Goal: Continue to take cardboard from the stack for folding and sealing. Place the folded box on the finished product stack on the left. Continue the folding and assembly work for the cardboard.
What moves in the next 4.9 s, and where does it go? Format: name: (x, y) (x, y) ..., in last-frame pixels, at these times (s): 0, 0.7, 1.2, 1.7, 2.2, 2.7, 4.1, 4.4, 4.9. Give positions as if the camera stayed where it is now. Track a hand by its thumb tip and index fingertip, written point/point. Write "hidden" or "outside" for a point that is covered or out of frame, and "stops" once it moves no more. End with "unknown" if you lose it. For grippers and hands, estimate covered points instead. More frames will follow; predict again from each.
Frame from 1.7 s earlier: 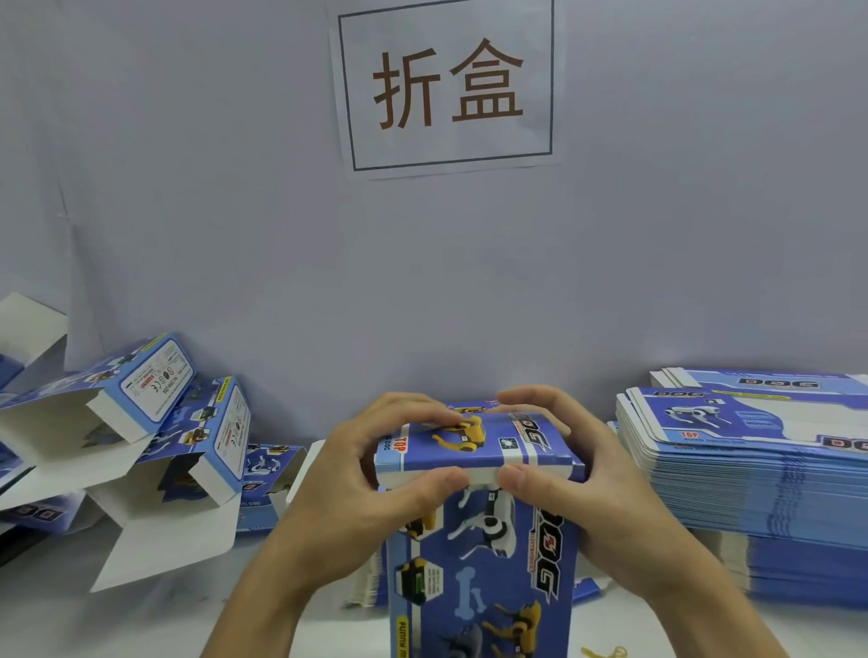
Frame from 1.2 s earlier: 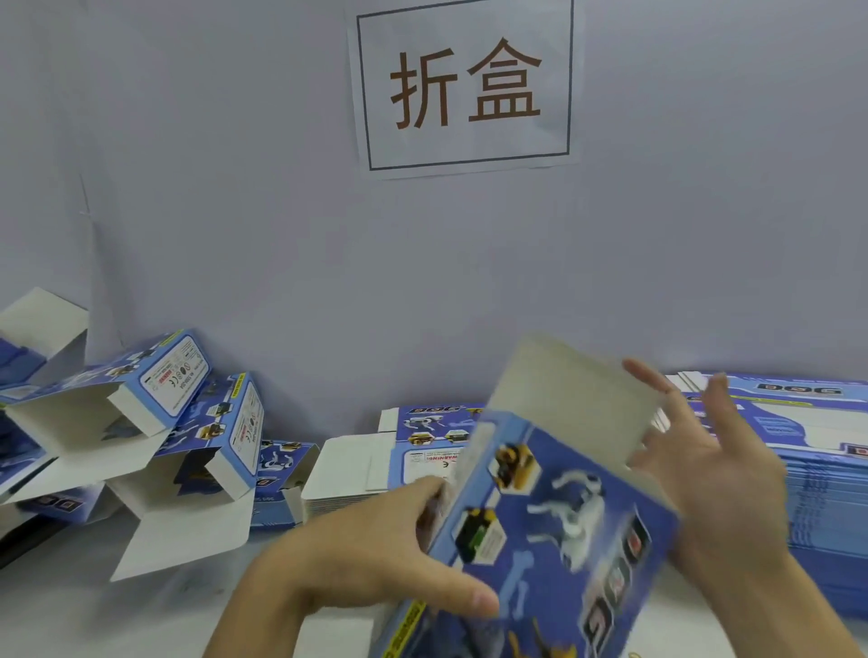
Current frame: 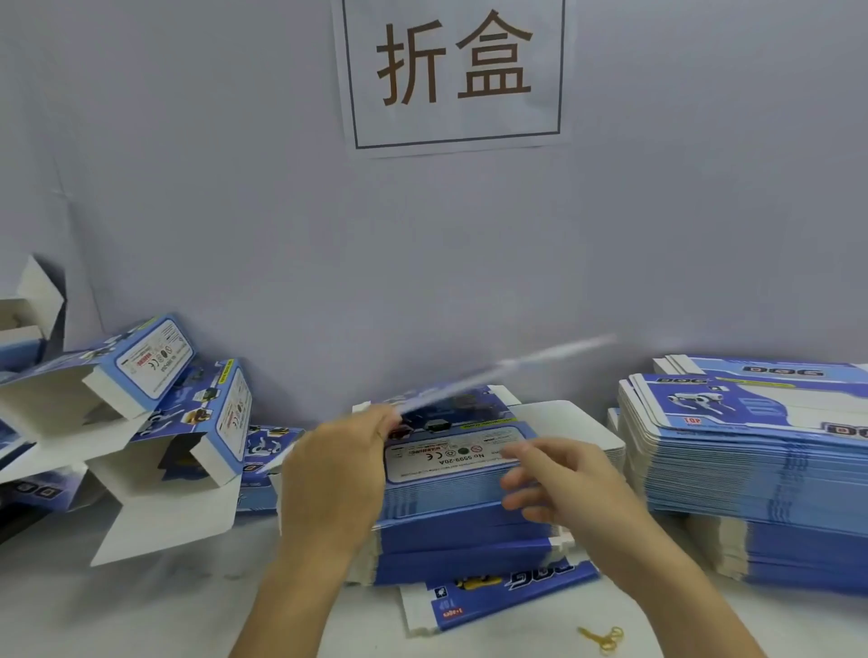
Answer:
blue robot dog toy box: (441, 393) (473, 412) (451, 463) (468, 457) (480, 468) (487, 508) (472, 481) stops
left hand: (390, 412)/(399, 409) (357, 358)/(352, 361) (414, 364)/(417, 346) (442, 356)/(407, 323) (432, 360)/(426, 326) (420, 374)/(416, 325) (424, 366)/(436, 343) (413, 354)/(425, 330) (432, 381)/(437, 375)
right hand: (511, 439)/(496, 448) (564, 402)/(542, 378) (473, 439)/(453, 428) (530, 396)/(599, 279) (517, 375)/(520, 306) (566, 386)/(556, 325) (540, 372)/(511, 351) (539, 348)/(512, 348) (531, 387)/(523, 376)

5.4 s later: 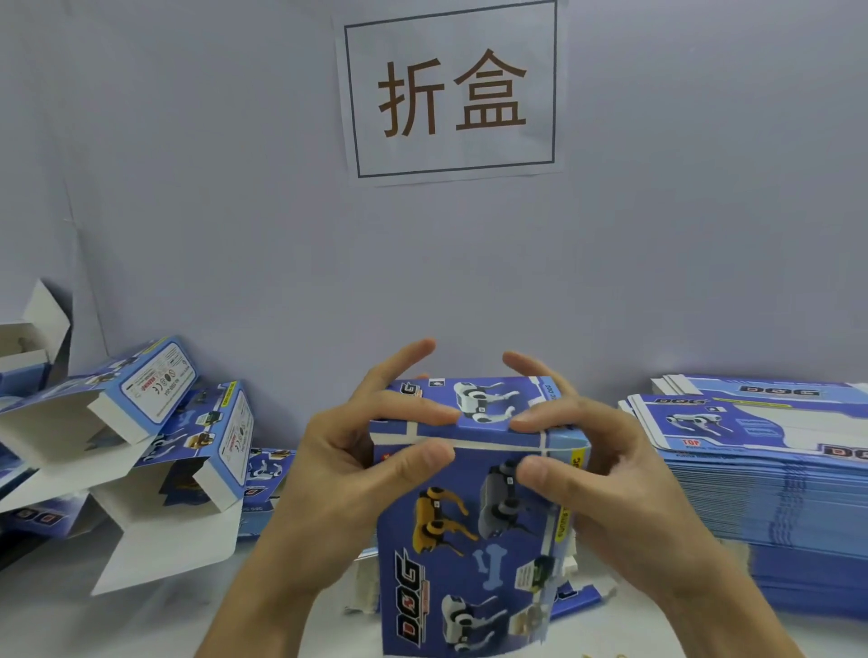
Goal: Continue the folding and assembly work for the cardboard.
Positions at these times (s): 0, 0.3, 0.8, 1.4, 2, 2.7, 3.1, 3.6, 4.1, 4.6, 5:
blue robot dog toy box: (477, 516) (481, 512) (478, 510) (366, 387) (560, 407) (483, 534) (480, 554) (477, 530) (501, 547) outside outside
blue robot dog toy box: hidden hidden hidden (438, 477) (438, 477) (438, 477) (438, 477) (438, 477) (438, 477) (438, 477) (449, 462)
left hand: (454, 446)/(455, 413) (461, 446)/(469, 413) (463, 438)/(451, 409) (243, 362)/(240, 385) (461, 414)/(397, 355) (464, 400)/(439, 404) (406, 408)/(390, 344) (447, 428)/(442, 384) (464, 481)/(431, 364) (321, 402)/(294, 370) (417, 516)/(397, 467)
right hand: (527, 468)/(511, 430) (530, 444)/(520, 445) (542, 435)/(522, 426) (498, 383)/(500, 396) (589, 375)/(632, 341) (544, 395)/(518, 394) (539, 425)/(528, 361) (534, 454)/(523, 397) (555, 413)/(534, 383) (592, 406)/(543, 402) (508, 475)/(496, 463)

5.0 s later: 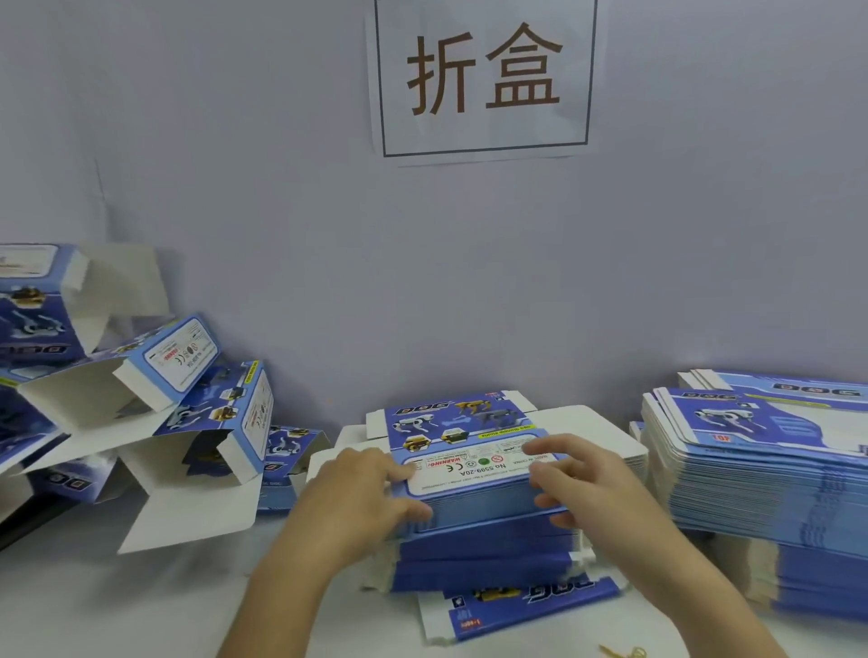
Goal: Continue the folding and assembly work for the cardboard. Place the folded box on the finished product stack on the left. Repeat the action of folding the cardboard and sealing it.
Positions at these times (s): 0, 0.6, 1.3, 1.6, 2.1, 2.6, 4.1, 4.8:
blue robot dog toy box: (472, 445) (563, 375) (469, 451) (487, 452) (524, 467) (529, 506) (534, 480) (539, 483)
left hand: (435, 499)/(415, 450) (571, 490)/(557, 470) (423, 367)/(442, 366) (476, 354)/(437, 316) (475, 370)/(453, 295) (459, 364)/(458, 390) (514, 389)/(485, 364) (456, 368)/(462, 350)
right hand: (530, 461)/(518, 450) (565, 412)/(558, 402) (515, 415)/(493, 436) (554, 380)/(585, 305) (566, 404)/(582, 320) (590, 362)/(572, 369) (573, 417)/(569, 378) (570, 372)/(561, 356)

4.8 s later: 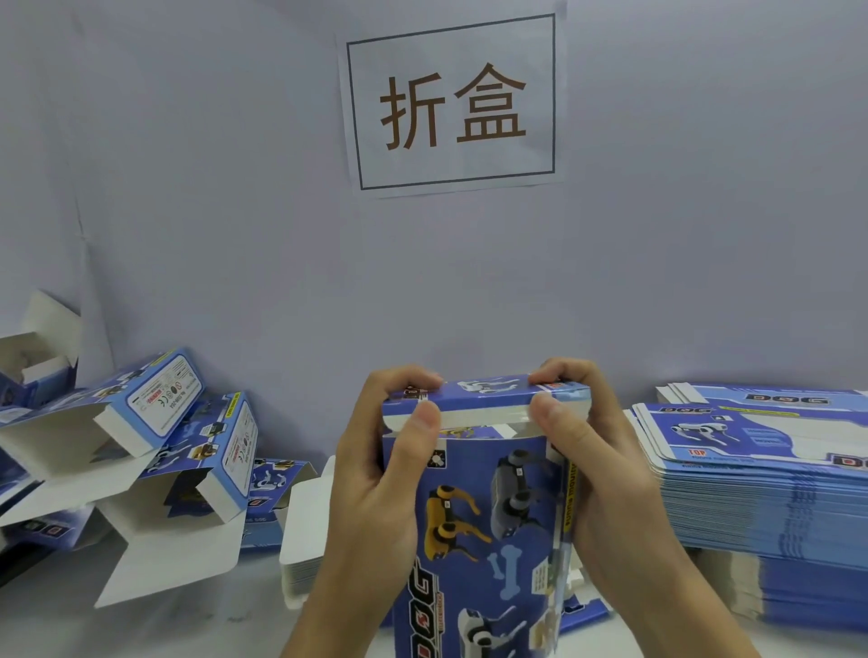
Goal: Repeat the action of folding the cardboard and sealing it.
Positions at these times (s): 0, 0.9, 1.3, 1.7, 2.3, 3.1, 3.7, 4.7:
blue robot dog toy box: (484, 529) (479, 526) (479, 524) (476, 525) (473, 516) (481, 515) (474, 525) (453, 487)
left hand: (424, 404)/(432, 384) (413, 394)/(439, 409) (452, 413)/(446, 396) (435, 411)/(439, 407) (500, 424)/(501, 367) (489, 401)/(504, 373) (500, 409)/(506, 388) (379, 389)/(388, 354)
right hand: (534, 404)/(528, 385) (532, 432)/(532, 429) (556, 404)/(513, 395) (552, 434)/(532, 411) (515, 432)/(506, 384) (510, 442)/(500, 387) (499, 457)/(487, 395) (511, 391)/(522, 335)

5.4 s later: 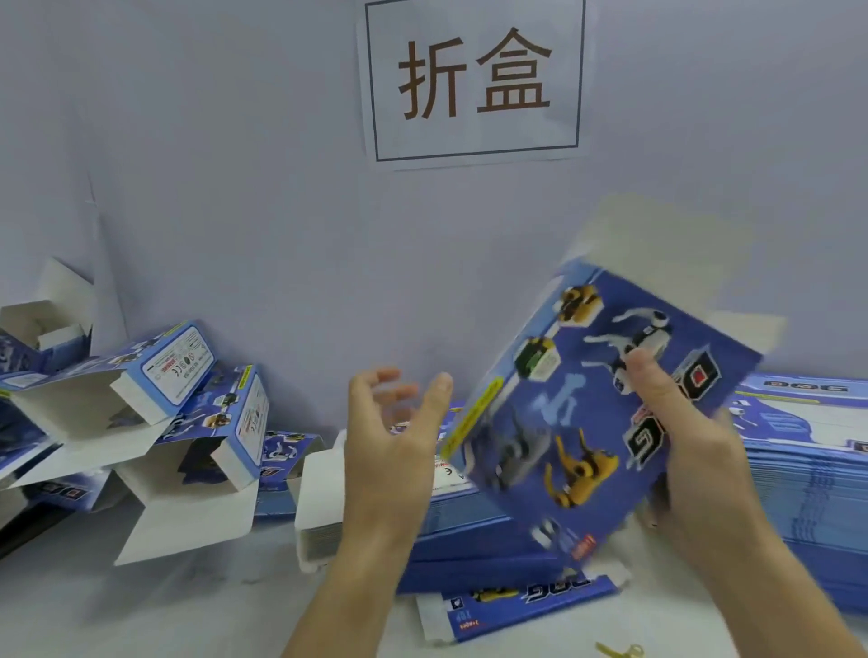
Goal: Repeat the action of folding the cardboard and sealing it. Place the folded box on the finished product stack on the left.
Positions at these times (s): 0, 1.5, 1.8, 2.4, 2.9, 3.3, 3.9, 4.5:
blue robot dog toy box: (597, 407) (511, 532) (518, 554) (507, 552) (534, 546) (73, 303) stops
blue robot dog toy box: (454, 468) (454, 468) (454, 468) (454, 468) (454, 468) (454, 468) (507, 398) (492, 433)
left hand: (446, 367)/(408, 364) (471, 427)/(466, 394) (517, 478)/(498, 442) (476, 466)/(475, 430) (517, 532)/(458, 378) (423, 455)/(400, 412) (479, 438)/(476, 434) (429, 380)/(440, 383)
right hand: (629, 357)/(618, 329) (544, 447)/(539, 409) (538, 447)/(518, 423) (527, 462)/(522, 429) (673, 383)/(600, 368) (563, 425)/(548, 410) (530, 402)/(502, 428) (574, 416)/(551, 402)

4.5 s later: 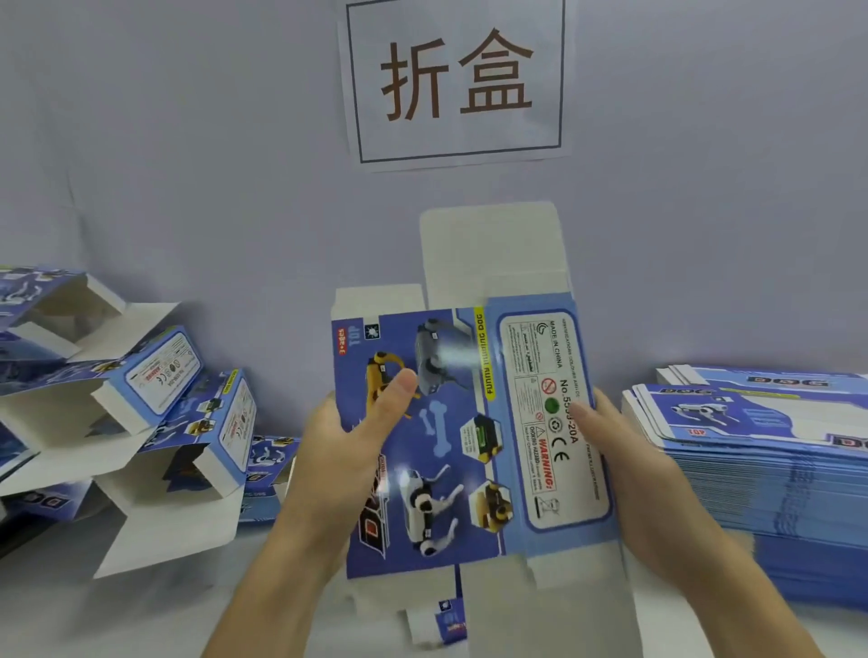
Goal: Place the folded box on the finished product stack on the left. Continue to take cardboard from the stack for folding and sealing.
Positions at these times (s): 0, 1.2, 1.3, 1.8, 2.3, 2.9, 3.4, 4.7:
blue robot dog toy box: (472, 434) (488, 472) (479, 484) (491, 516) (481, 499) (480, 497) (492, 482) (474, 489)
left hand: (407, 382)/(420, 385) (496, 400)/(446, 304) (484, 390)/(455, 338) (419, 392)/(428, 337) (431, 378)/(412, 358) (451, 375)/(420, 339) (486, 372)/(439, 340) (460, 394)/(444, 369)
right hand: (557, 416)/(536, 402) (560, 366)/(585, 282) (565, 372)/(549, 304) (572, 393)/(569, 306) (539, 374)/(527, 391) (515, 333)/(510, 304) (560, 359)/(558, 338) (543, 408)/(524, 374)

